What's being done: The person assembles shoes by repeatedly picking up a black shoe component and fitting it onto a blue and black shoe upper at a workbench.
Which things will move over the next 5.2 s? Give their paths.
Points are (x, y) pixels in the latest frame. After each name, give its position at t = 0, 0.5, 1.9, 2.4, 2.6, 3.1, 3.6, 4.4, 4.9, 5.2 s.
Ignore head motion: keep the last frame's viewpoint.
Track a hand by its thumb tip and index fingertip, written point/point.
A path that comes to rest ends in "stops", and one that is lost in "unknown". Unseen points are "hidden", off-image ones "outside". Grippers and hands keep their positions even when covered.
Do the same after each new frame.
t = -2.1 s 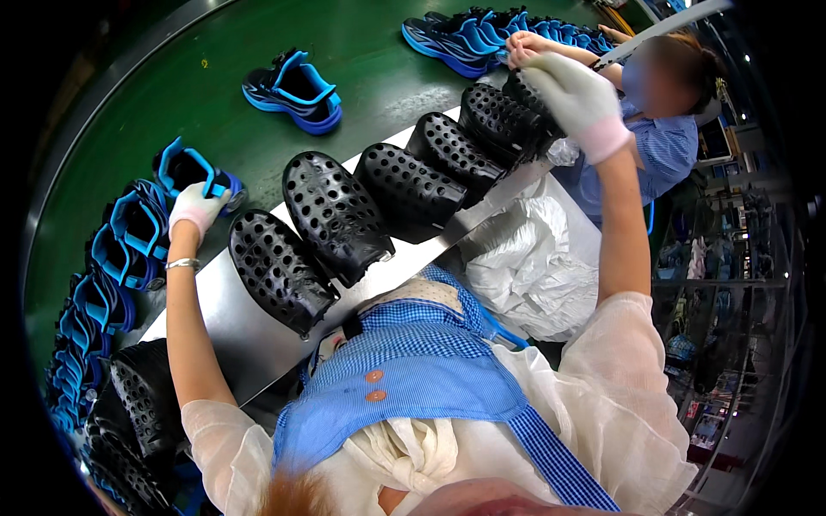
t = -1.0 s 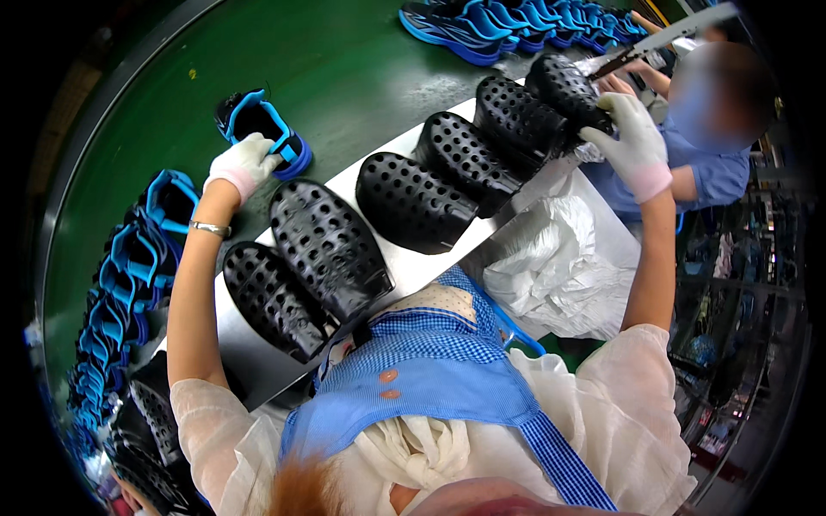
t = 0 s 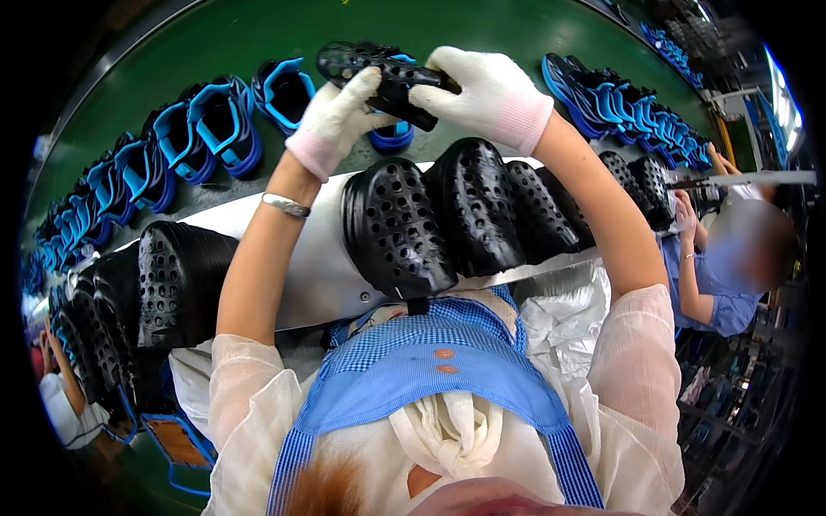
blue and black sneaker: (391, 110) (373, 86) (363, 87) (368, 87) (372, 87) (361, 97) (349, 105) (337, 106) (331, 105) (311, 109)
left hand: (373, 67)/(392, 66) (404, 127)/(398, 113) (393, 139)/(381, 138) (397, 136)/(379, 139) (398, 133)/(379, 131) (356, 83)/(332, 79) (338, 93)/(325, 100) (337, 52)/(332, 59) (308, 64)/(311, 62) (314, 110)/(304, 105)
right hand: (417, 96)/(442, 87) (413, 79)/(442, 79) (376, 90)/(384, 88) (388, 75)/(400, 83) (501, 89)/(498, 87) (516, 296)/(518, 291) (478, 289)/(481, 275) (481, 292)/(481, 276) (477, 293)/(480, 281) (453, 275)/(457, 275)

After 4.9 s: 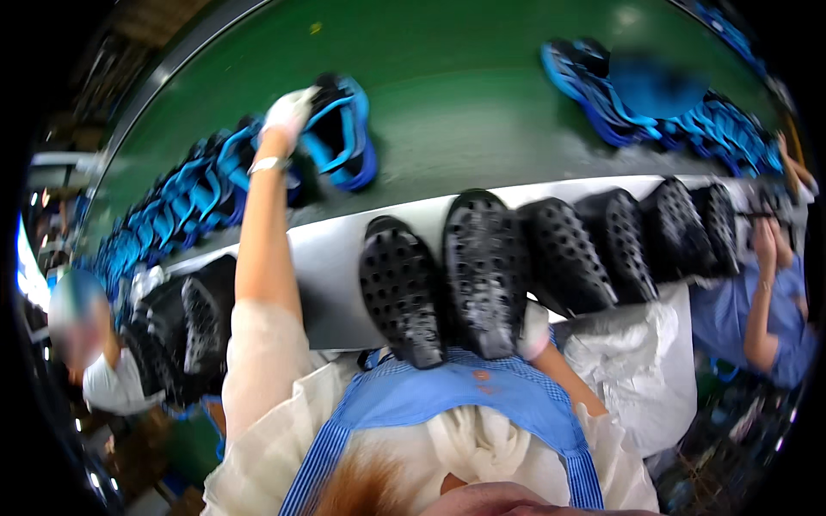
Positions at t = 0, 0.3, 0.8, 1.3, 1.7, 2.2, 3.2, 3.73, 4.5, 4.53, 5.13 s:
blue and black sneaker: (338, 133) (303, 150) (272, 132) (285, 109) hidden hidden (247, 134) (234, 137) (224, 151) (238, 142) (249, 160)
left hand: (303, 98)/(310, 93) (307, 154)/(300, 147) (294, 160)/(287, 156) (307, 145)/(295, 138) (323, 140)/(310, 133) (321, 141)/(307, 134) (270, 151)/(256, 149) (256, 165)/(243, 165) (252, 168)/(241, 167) (258, 165)/(245, 164) (275, 171)/(262, 181)
right hand: (494, 324)/(497, 312) (467, 307)/(472, 306) (441, 295)/(451, 295) (440, 290)/(448, 292) (437, 289)/(446, 289) (433, 291)/(444, 291) (439, 300)/(449, 298) (434, 302)/(443, 302) (435, 306)/(445, 304) (441, 303)/(449, 302) (457, 307)/(463, 307)

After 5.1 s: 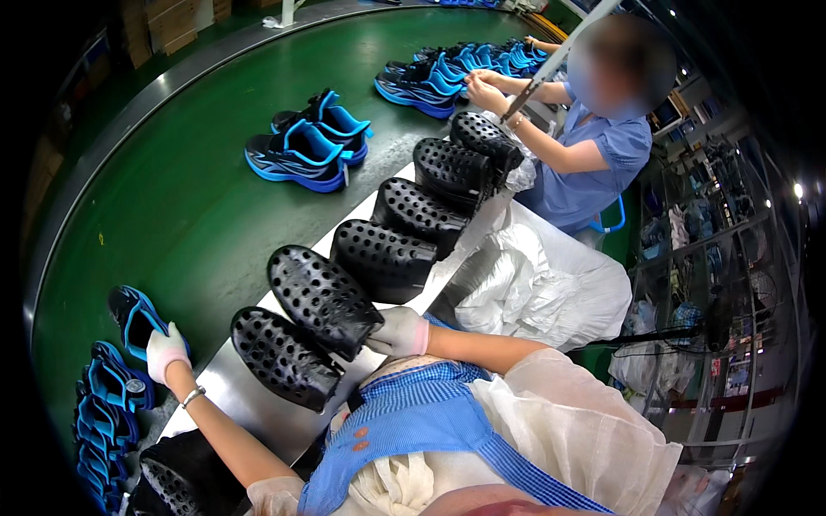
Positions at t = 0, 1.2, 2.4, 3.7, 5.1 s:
blue and black sneaker: (145, 326) (130, 346) (117, 399) stops
blue and black sneaker: (297, 160) (297, 160) (297, 160) (297, 160) (191, 274)
blue and black sneaker: (325, 126) (325, 126) (325, 126) (325, 126) (214, 233)
left hand: (169, 324)/(163, 340) (161, 319)/(143, 311) (212, 324)/(233, 306) (283, 206)/(278, 187) (232, 256)/(216, 260)
right hand: (367, 341)/(372, 338) (362, 336)/(367, 331) (365, 336)/(369, 331) (379, 340)/(382, 335) (418, 323)/(416, 318)

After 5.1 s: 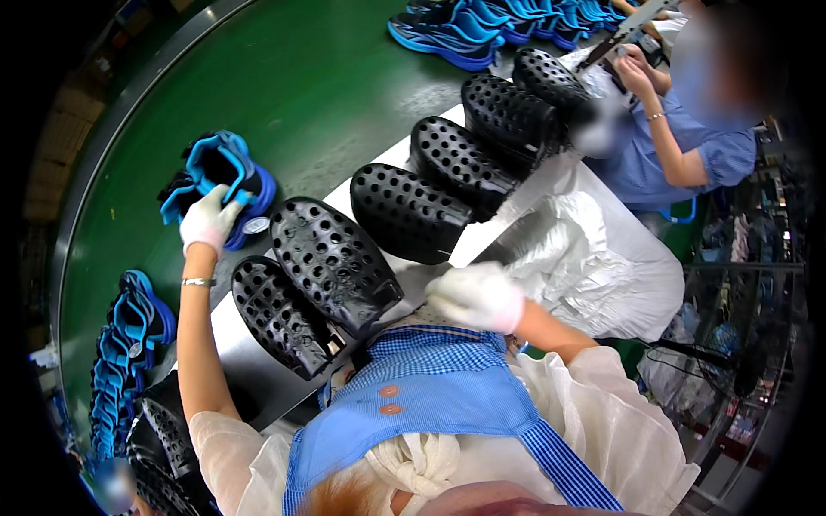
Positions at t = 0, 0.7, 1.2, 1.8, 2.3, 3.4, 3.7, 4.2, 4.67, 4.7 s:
blue and black sneaker: (206, 213) (193, 226) (171, 230) (171, 230) (185, 225) (204, 221) (199, 222) (167, 245) (158, 272) (158, 272)
blue and black sneaker: (231, 170) (208, 195) (208, 195) (208, 195) (208, 195) (208, 195) (208, 195) (208, 195) (197, 207) (196, 207)
black perforated shoe insert: (552, 83) (541, 79) (240, 138) (171, 268) (200, 209) hidden hidden hidden hidden hidden
left hand: (248, 195)/(233, 198) (213, 233)/(197, 209) (151, 215)/(174, 170) (140, 268)/(152, 248) (221, 231)/(212, 227) (238, 224)/(236, 232) (228, 234)/(225, 239) (184, 250)/(170, 236) (210, 213)/(206, 210) (213, 213)/(209, 212)
right hand: (440, 295)/(439, 289) (560, 124)/(544, 101) (293, 150)/(265, 108) (178, 284)/(186, 244) (189, 206)/(200, 182) (194, 235)/(197, 219) (201, 157)/(191, 137) (573, 98)/(585, 76) (568, 122)/(582, 96) (567, 121)/(582, 95)

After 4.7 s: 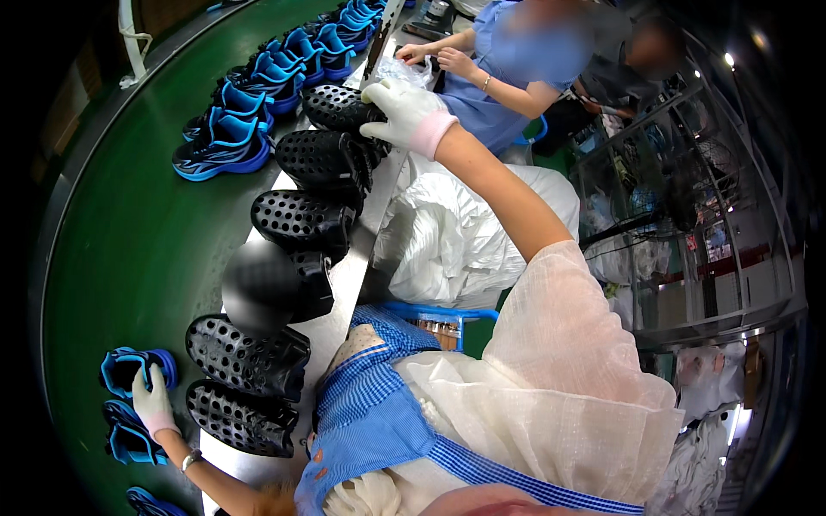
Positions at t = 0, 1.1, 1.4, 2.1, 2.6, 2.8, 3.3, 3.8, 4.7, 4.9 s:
blue and black sneaker: (137, 370) (146, 361) (147, 363) (136, 387) (126, 410) (135, 395) (135, 384) (139, 384) (147, 395) (142, 402)
blue and black sneaker: (232, 119) (232, 119) (232, 119) hidden hidden hidden hidden hidden hidden (187, 171)
black perforated shoe insert: (341, 108) (340, 106) (340, 102) (131, 422) (145, 412) (146, 389) (137, 388) hidden hidden hidden
left hand: (152, 368)/(149, 370) (172, 364)/(165, 376) (175, 368)/(167, 377) (123, 443)/(112, 387) (142, 426)/(145, 400) (173, 392)/(161, 388) (169, 372)/(169, 374) (173, 377)/(177, 383) (167, 395)/(177, 409) (163, 400)/(172, 415)
right hand: (368, 129)/(371, 99) (365, 129)/(362, 98) (372, 121)/(370, 87) (145, 399)/(110, 383) (150, 401)/(145, 367) (142, 379)/(144, 340) (136, 383)/(139, 362) (146, 378)/(144, 377) (135, 313)/(140, 291) (188, 167)/(194, 151)

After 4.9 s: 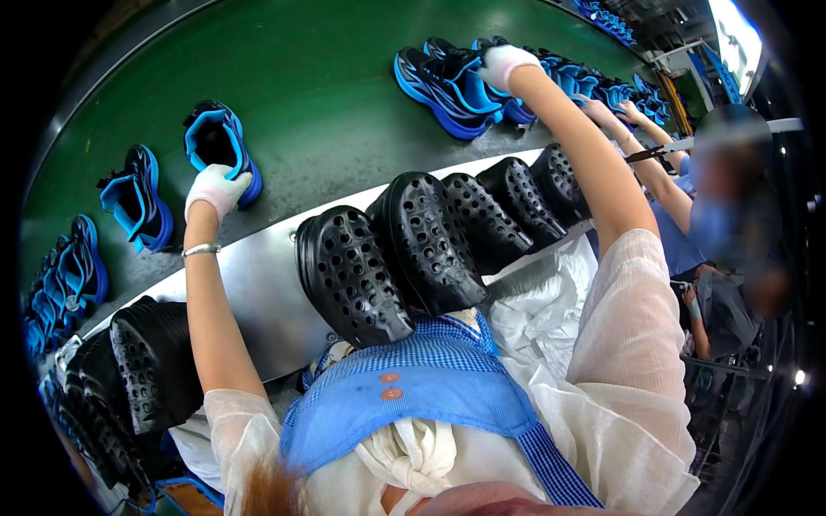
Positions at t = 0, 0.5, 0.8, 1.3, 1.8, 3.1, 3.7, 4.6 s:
blue and black sneaker: (221, 152) (217, 158) (217, 154) (203, 154) (201, 155) (170, 176) stops
blue and black sneaker: (443, 94) (410, 99) (325, 123) (322, 122) (322, 122) (302, 128) (284, 130) (258, 133)
blue and black sneaker: (483, 77) (452, 87) (374, 101) (341, 102) stops
black perforated shoe insert: hidden (601, 166) (601, 166) (602, 167) (602, 167) (599, 177) (309, 133) (307, 133)
left hand: (248, 173)/(237, 192) (245, 181)/(232, 190) (242, 179)/(230, 189) (230, 176)/(214, 163) (240, 147)/(227, 125) (283, 139)/(282, 124) (247, 75)/(305, 60) (292, 171)/(281, 156)
right hand: (480, 75)/(489, 70) (428, 93)/(440, 88) (355, 113)/(373, 107) (594, 155)/(592, 140) (600, 204)/(598, 179) (621, 205)/(634, 183) (392, 166)/(382, 105) (318, 129)/(351, 110)

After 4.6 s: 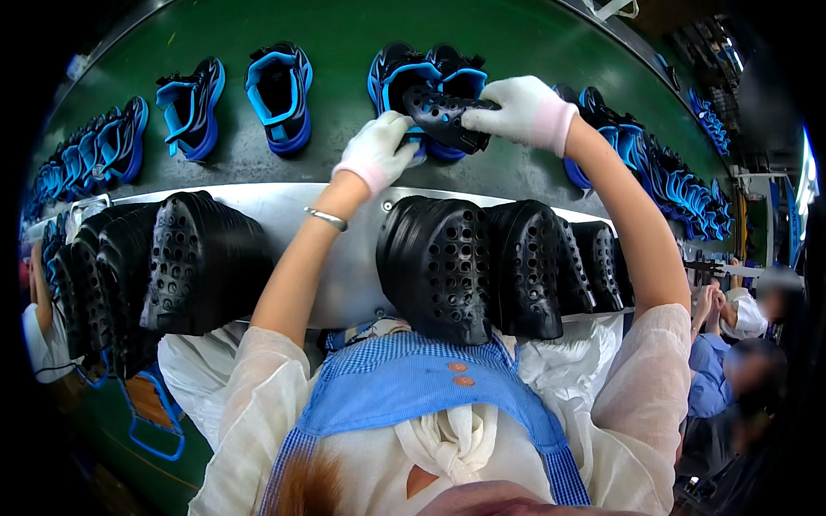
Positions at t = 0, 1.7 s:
left hand: (416, 143)/(410, 125) (425, 141)/(402, 147)
right hand: (468, 120)/(498, 117) (498, 120)/(508, 116)

